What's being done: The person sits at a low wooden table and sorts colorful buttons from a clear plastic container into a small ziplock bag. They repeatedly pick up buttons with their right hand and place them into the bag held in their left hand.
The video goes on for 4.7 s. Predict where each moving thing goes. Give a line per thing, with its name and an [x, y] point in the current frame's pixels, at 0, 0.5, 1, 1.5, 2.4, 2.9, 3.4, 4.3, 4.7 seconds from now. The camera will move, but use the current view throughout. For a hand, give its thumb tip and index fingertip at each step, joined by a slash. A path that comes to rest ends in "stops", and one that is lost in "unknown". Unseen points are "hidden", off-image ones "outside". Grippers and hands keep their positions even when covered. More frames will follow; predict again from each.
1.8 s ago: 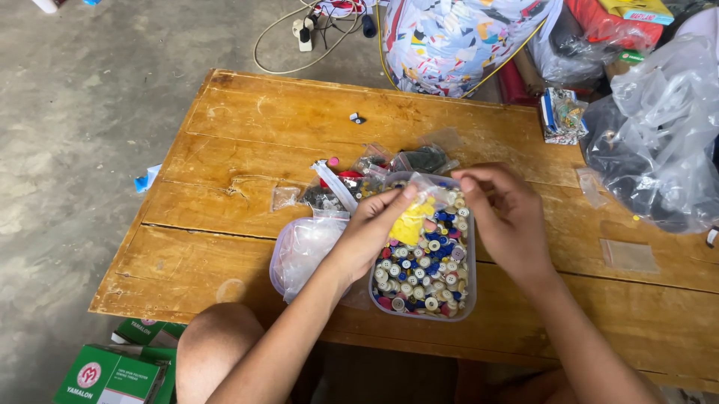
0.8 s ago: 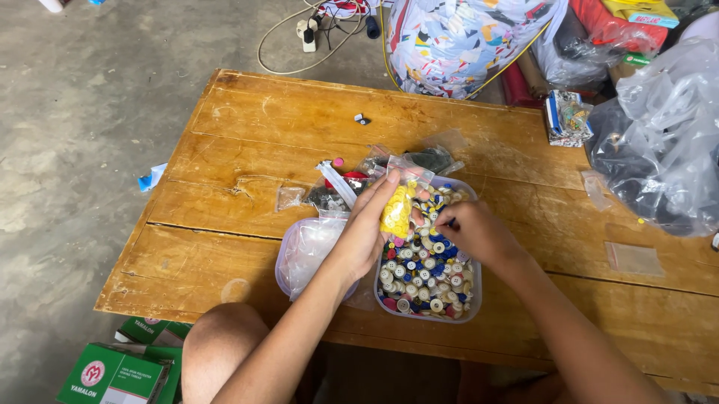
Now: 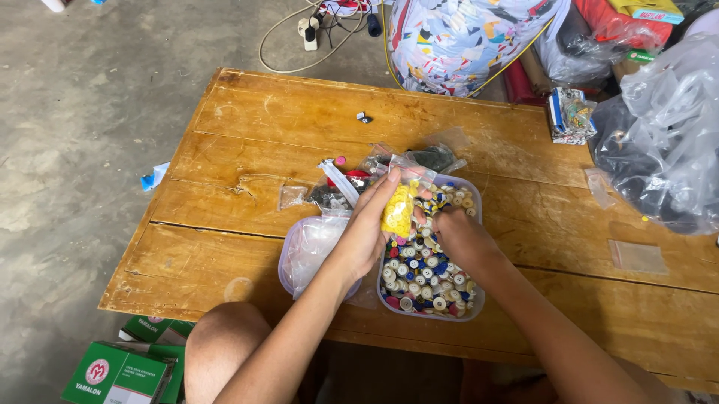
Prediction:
ziplock bag of yellow buttons: [402, 202] [402, 203] [401, 201] [401, 202] [426, 215] [442, 207] [436, 204] [389, 185] [394, 188]
left hand: [396, 172]/[422, 171] [396, 174]/[422, 169] [390, 168]/[425, 180] [394, 171]/[415, 173] [434, 200]/[437, 178] [452, 231]/[455, 203] [444, 225]/[446, 202] [396, 178]/[404, 174] [400, 182]/[407, 175]
right hand: [445, 235]/[444, 238] [445, 233]/[444, 235] [402, 245]/[406, 250] [400, 245]/[402, 247] [455, 194]/[446, 191] [466, 193]/[462, 190] [455, 194]/[452, 189] [439, 222]/[434, 203] [435, 215]/[437, 211]

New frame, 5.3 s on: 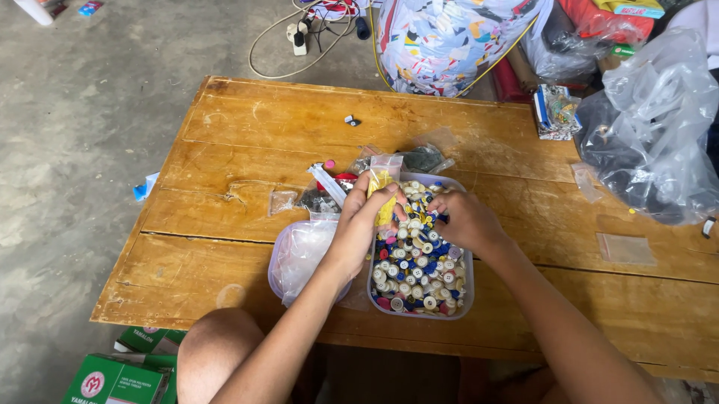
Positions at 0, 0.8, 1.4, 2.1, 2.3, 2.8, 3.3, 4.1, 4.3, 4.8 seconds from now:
ziplock bag of yellow buttons: [383, 191] [383, 191] [385, 189] [390, 198] [396, 199] [407, 203] [411, 210] [381, 199] stops
small yellow button: hidden hidden hidden [417, 201] [429, 181] hidden hidden hidden hidden hidden
left hand: [393, 187]/[397, 176] [391, 190]/[397, 179] [394, 191]/[398, 177] [387, 184]/[402, 180] [386, 178]/[411, 178] [428, 211]/[419, 178] [429, 209]/[425, 196] [392, 185]/[388, 174] stops
right hand: [437, 223]/[431, 211] [428, 210]/[425, 211] [417, 221]/[417, 218] [419, 200]/[416, 195] [437, 187]/[432, 179] [445, 185]/[437, 181] [463, 166]/[448, 164] [427, 205]/[427, 202] [425, 210]/[423, 204] [419, 215]/[418, 208]

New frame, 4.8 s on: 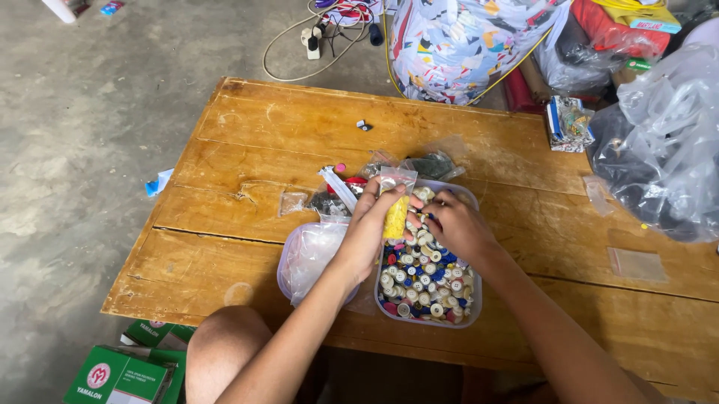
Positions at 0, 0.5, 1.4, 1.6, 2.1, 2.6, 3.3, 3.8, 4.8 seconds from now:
ziplock bag of yellow buttons: [395, 206] [397, 213] [398, 215] [398, 215] [397, 215] [397, 213] [396, 213] [395, 212] [409, 215]
left hand: [400, 189]/[403, 181] [386, 185]/[396, 184] [398, 184]/[413, 187] [398, 182]/[414, 186] [397, 183]/[413, 187] [392, 181]/[412, 186] [392, 182]/[411, 186] [393, 181]/[410, 186] [436, 229]/[430, 200]
right hand: [427, 221]/[427, 214] [411, 275]/[409, 264] [426, 264]/[422, 256] [430, 239]/[426, 224] [430, 261]/[425, 245] [452, 262]/[458, 263] [429, 253]/[430, 258] [417, 262]/[418, 253] [433, 237]/[425, 228]

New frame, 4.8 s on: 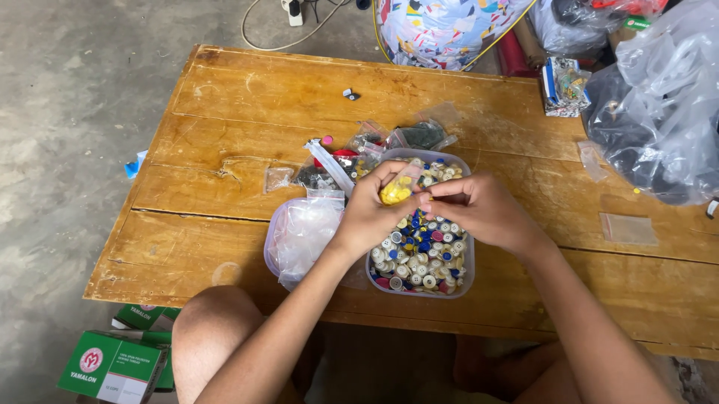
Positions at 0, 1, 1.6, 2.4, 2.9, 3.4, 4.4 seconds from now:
ziplock bag of yellow buttons: [399, 186] [409, 190] [411, 201] [415, 206] [417, 213] [405, 191] [406, 192]
pinch of yellow buttons: [429, 199] [447, 167] [439, 174] [440, 189] hidden hidden hidden
left hand: [427, 199]/[420, 169] [430, 194]/[435, 169] [418, 174]/[438, 184] [425, 182]/[439, 189] [428, 185]/[443, 197] [404, 172]/[419, 150] [401, 161]/[404, 156]
right hand: [424, 207]/[415, 199] [447, 174]/[439, 159] [444, 178]/[433, 167] [441, 196]/[431, 173] [437, 192]/[436, 181] [441, 171]/[439, 159] [433, 173]/[429, 170]

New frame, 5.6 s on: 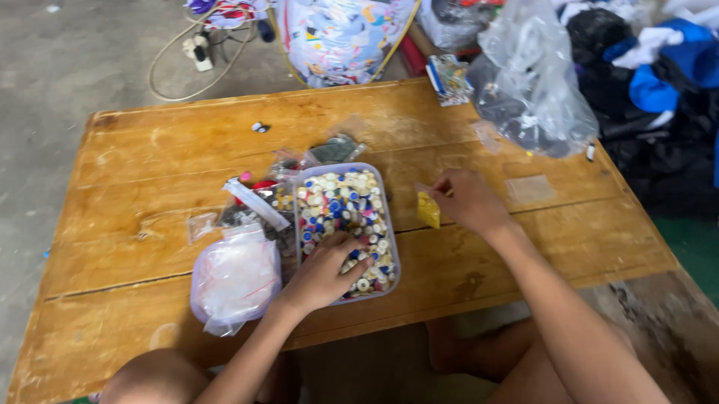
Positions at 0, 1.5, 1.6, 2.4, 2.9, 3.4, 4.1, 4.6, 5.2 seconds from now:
ziplock bag of yellow buttons: [428, 208] [416, 199] [415, 196] [411, 191] [401, 198] stops
empty clear ziplock bag: hidden hidden hidden hidden hidden [254, 249] [299, 202] [334, 232] [331, 239]
left hand: [368, 257]/[368, 251] [380, 272]/[379, 259] [379, 273]/[380, 258] [375, 276]/[375, 260] [358, 258]/[352, 236] [262, 244]/[258, 223] [277, 194]/[283, 190] [325, 215]/[325, 215] [328, 202]/[319, 219]
right hand: [434, 193]/[435, 191] [414, 225]/[405, 206] [412, 223]/[403, 205] [412, 219]/[404, 200] [386, 219]/[389, 214] [341, 252]/[341, 251] [316, 218]/[309, 201] [332, 200]/[324, 195] [337, 210]/[321, 191]

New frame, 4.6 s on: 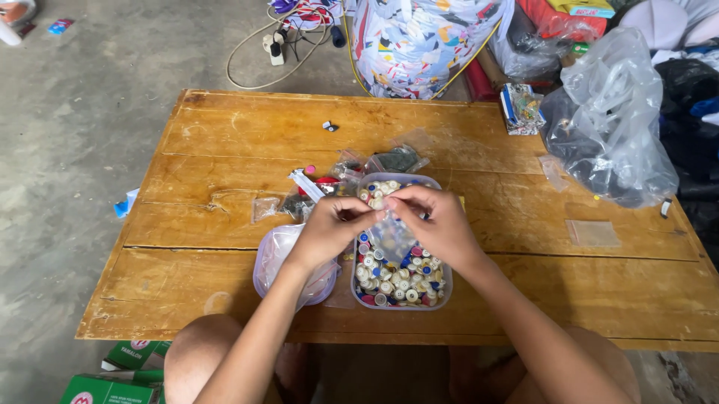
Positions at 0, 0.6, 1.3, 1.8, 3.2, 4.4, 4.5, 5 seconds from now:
empty clear ziplock bag: [389, 232] [387, 238] [376, 255] [377, 236] [382, 242] [365, 217] [360, 204] [354, 210]
left hand: [383, 215]/[382, 215] [388, 202]/[376, 218] [397, 225]/[372, 238] [390, 181]/[410, 218] [400, 210]/[405, 243] [387, 185]/[393, 208] [381, 182]/[388, 200] [345, 165]/[383, 190]
right hand: [392, 202]/[384, 195] [398, 211]/[386, 191] [395, 233]/[390, 221] [399, 216]/[400, 208] [390, 234]/[386, 236] [416, 221]/[409, 214] [409, 269]/[406, 264] [398, 248]/[401, 241]

